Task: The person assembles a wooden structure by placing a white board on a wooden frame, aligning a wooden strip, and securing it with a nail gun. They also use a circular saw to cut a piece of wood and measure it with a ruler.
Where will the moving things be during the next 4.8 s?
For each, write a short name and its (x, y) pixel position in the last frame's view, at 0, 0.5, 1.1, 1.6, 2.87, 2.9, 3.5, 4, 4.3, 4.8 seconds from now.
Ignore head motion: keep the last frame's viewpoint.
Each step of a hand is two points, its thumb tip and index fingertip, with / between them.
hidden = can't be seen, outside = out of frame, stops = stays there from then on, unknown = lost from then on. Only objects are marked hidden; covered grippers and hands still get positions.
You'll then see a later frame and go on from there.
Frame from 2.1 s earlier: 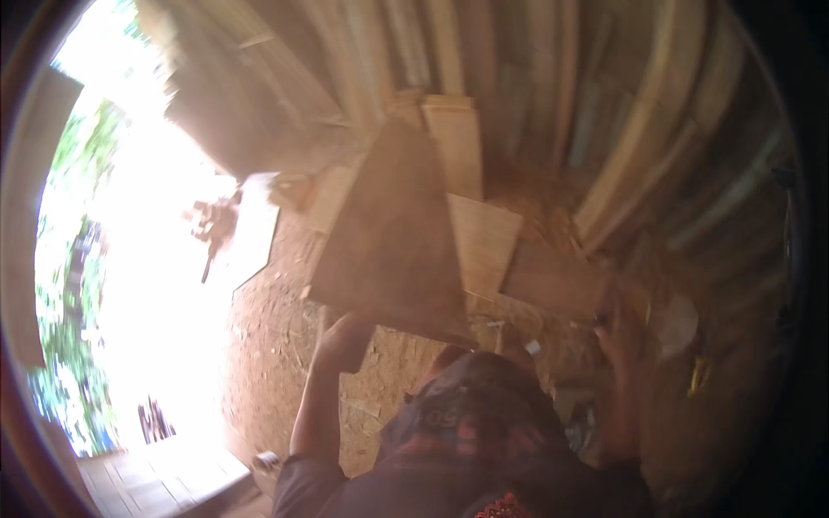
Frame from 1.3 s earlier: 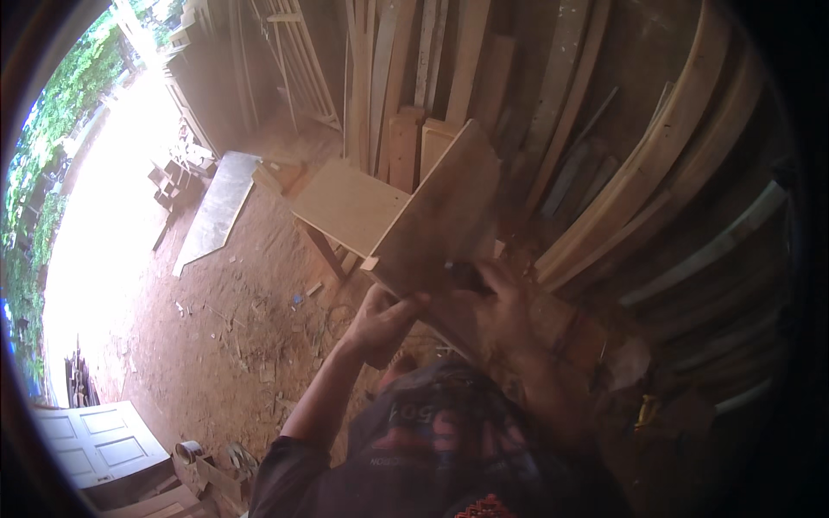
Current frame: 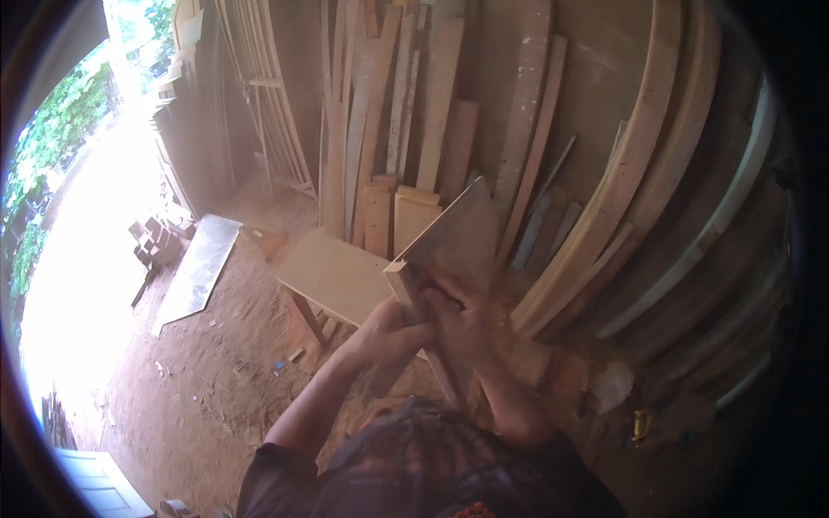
white tapered panel with attached wooden strip: (447, 253) (478, 237) (477, 251) (485, 261) (474, 268) (474, 268) (472, 276) (469, 279) (483, 276) (505, 273)
metal try square: (433, 242) (467, 218) (498, 217) hidden hidden hidden hidden hidden hidden hidden
left hand: (435, 330)/(432, 325) (445, 307)/(446, 294) (476, 305)/(478, 283) (493, 297)/(490, 267) (489, 291)/(488, 266) (489, 292)/(489, 267) (487, 301)/(487, 277) (484, 304)/(484, 278) (499, 308)/(496, 282) (519, 316)/(512, 279)
right hand: (427, 295)/(430, 270) (449, 268)/(456, 247) (482, 266)/(483, 248) (493, 259)/(488, 240) (482, 253)/(473, 234) (481, 253)/(473, 234) (481, 259)/(474, 241) (479, 265)/(471, 244) (515, 270)/(487, 250) (546, 287)/(541, 275)

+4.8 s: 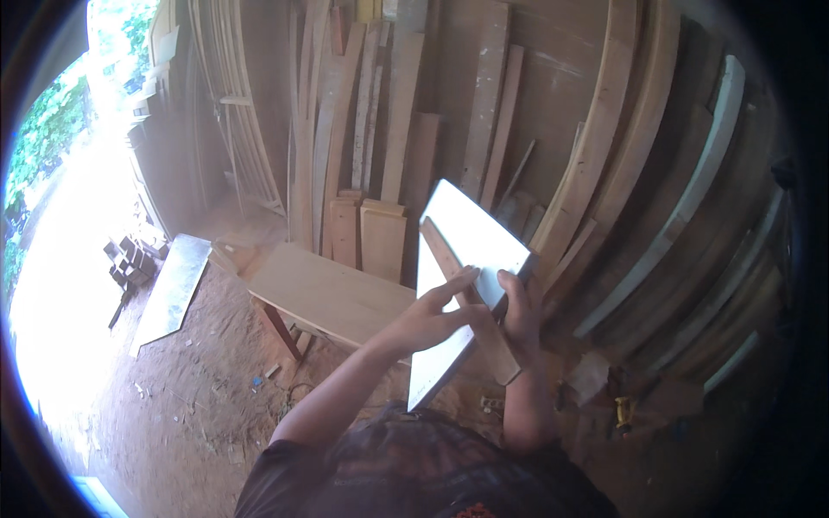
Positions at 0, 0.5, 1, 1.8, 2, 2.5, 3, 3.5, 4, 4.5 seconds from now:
white tapered panel with attached wooden strip: (460, 265) (443, 272) (395, 284) (358, 323) (358, 327) (348, 326) (328, 331) (320, 336) stops
metal try square: hidden hidden (532, 270) (427, 295) (429, 294) (422, 290) (400, 290) (388, 292) stops
left hand: (476, 305)/(469, 273) (401, 292)/(409, 302) (348, 289)/(348, 295) (312, 331)/(314, 337) (313, 336)/(315, 343) (310, 350)/(312, 352) (297, 355)/(297, 358) (291, 359)/(290, 364) stops
right hand: (500, 275)/(496, 266) (521, 276)/(500, 272) (550, 276)/(525, 271) (453, 335)/(454, 325) (450, 335)/(451, 327) (447, 333)/(448, 325) (429, 330)/(430, 321) (418, 328)/(419, 320) stops

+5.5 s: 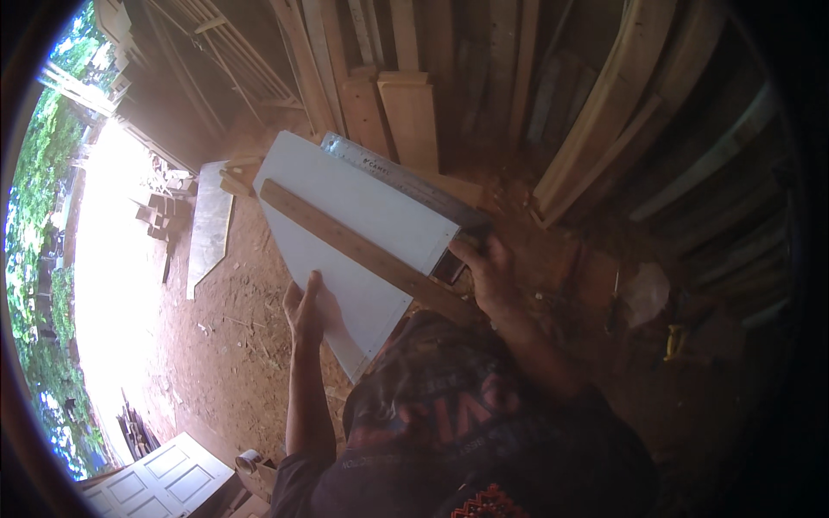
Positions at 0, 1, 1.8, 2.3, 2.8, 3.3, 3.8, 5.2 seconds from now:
white tapered panel with attached wooden strip: (350, 246) (353, 246) (337, 249) (322, 252) (366, 227) (418, 205) (439, 205) (457, 215)
metal try square: (425, 194) (434, 198) (420, 199) (548, 252) (506, 270) hidden hidden (522, 236)
left hand: (313, 274)/(319, 277) (317, 275)/(319, 282) (311, 283)/(314, 285) (285, 276)/(296, 275) (318, 246)/(322, 240) (368, 224)/(366, 225) (411, 250)/(380, 208) (387, 262)/(399, 227)
right hand: (456, 244)/(461, 230) (462, 250)/(465, 237) (452, 249)/(455, 239) (531, 252)/(553, 245) (499, 278)/(513, 257) (458, 298)/(455, 292) (468, 298)/(466, 299) (420, 313)/(422, 296)

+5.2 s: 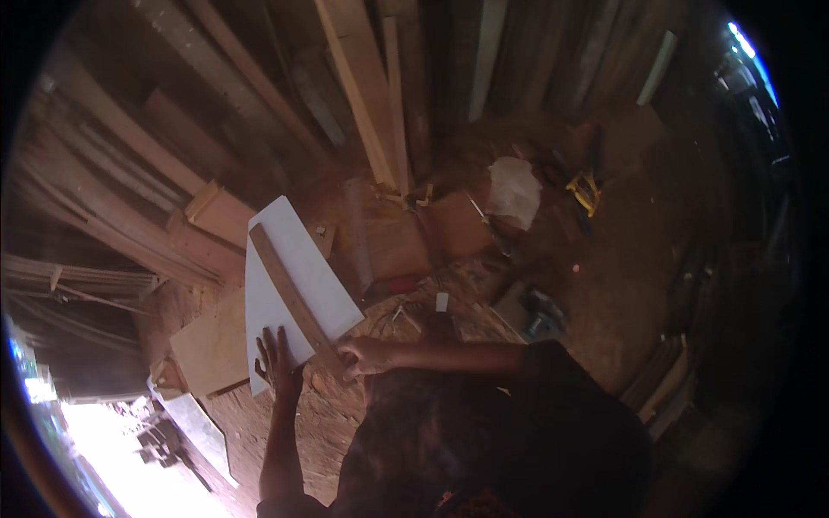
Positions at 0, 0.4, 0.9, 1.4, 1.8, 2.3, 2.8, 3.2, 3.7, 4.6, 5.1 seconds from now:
large angular plywood offcut with one white face: (197, 434) (197, 434) (197, 434) (197, 434) (197, 434) (197, 434) (197, 434) (197, 434) (197, 434) (197, 434) (203, 411)
left hand: (297, 359)/(278, 329) (302, 367)/(285, 331) (302, 360)/(277, 330) (305, 382)/(269, 359) (365, 431)/(357, 442) (368, 408)/(369, 406) (400, 473)/(403, 469) (379, 471)/(383, 461) (313, 486)/(314, 482) (216, 457)/(224, 457) (237, 451)/(242, 447)
right hand: (345, 379)/(339, 363) (350, 382)/(348, 367) (365, 352)/(365, 342) (408, 119)/(408, 120) (355, 168)/(355, 169) (357, 178)/(355, 178) (232, 360)/(235, 354) (196, 432)/(198, 430) (177, 468)/(177, 468) (200, 426)/(198, 415) (202, 439)/(199, 429)

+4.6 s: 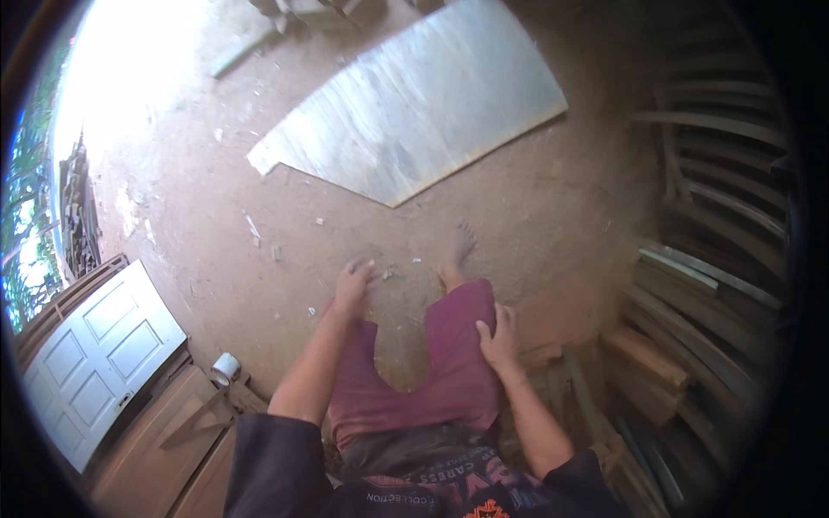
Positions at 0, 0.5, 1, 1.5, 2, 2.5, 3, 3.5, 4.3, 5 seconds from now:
large angular plywood offcut with one white face: (421, 110) (418, 103) (405, 99) (523, 18) (706, 121) (728, 167) (712, 167) (726, 184) (723, 187) (757, 263)
short thick wooden plank: hidden (677, 257) (677, 257) (677, 257) (677, 257) (677, 257) (665, 253) (686, 356) (598, 457) (601, 501)
left hand: (371, 264)/(367, 259) (340, 170)/(348, 176) (298, 158)/(310, 156) (556, 109)/(540, 82) (766, 246)/(758, 229) (738, 280)/(740, 271) (732, 285)/(728, 244) (756, 304)/(753, 261) (766, 267)/(760, 252) (703, 385)/(707, 389)
right hand: (479, 322)/(499, 302) (448, 319)/(471, 309) (410, 332)/(429, 328) (479, 371)/(476, 369) (525, 395)/(520, 392) (676, 319)/(676, 316) (685, 263)/(686, 260) (696, 395)/(691, 399) outside outside

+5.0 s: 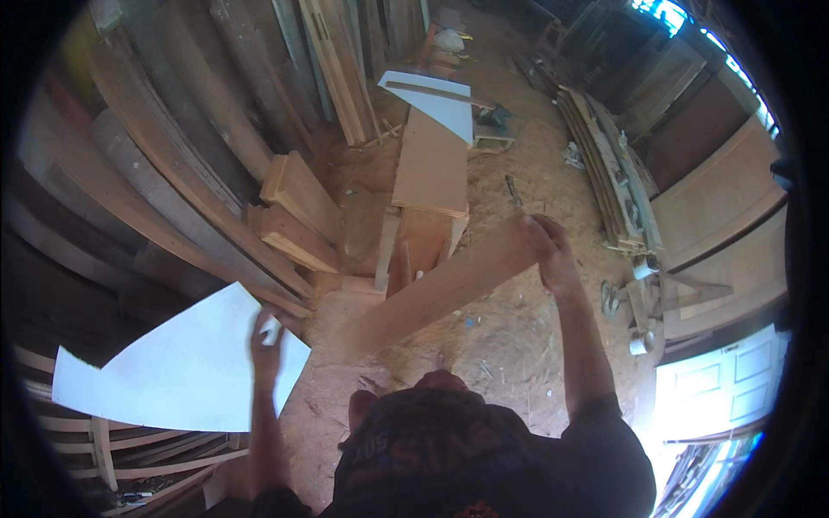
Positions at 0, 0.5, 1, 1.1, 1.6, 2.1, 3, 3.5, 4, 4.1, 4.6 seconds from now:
white tapered panel with attached wooden strip: (434, 100) (434, 100) (434, 100) (434, 100) (434, 100) (434, 100) (424, 123) (416, 128) stops
large angular plywood offcut with one white face: (188, 369) (222, 393) stops
short thick wooden plank: (443, 287) (445, 297) (447, 272) (449, 257) (473, 176) (493, 163) (426, 159) (430, 169) (425, 145) (417, 146) (410, 142)
left hand: (283, 332)/(269, 311) (431, 329)/(432, 341) (461, 289)/(474, 302) (467, 274)/(467, 283) (488, 210)/(477, 208) (511, 193)/(487, 171) (466, 161)/(441, 163) (427, 144)/(426, 141) (434, 137)/(426, 119) (429, 136)/(417, 122) (425, 133)/(407, 129)
right hand: (525, 220)/(514, 228) (539, 220)/(519, 222) (540, 248)/(530, 254) (540, 245)/(532, 251) (543, 212)/(536, 217) (513, 133)/(503, 140) (470, 119)/(471, 121) (456, 124)/(463, 130) (452, 120)/(457, 126) (451, 120)/(456, 127) (453, 111)/(455, 122)

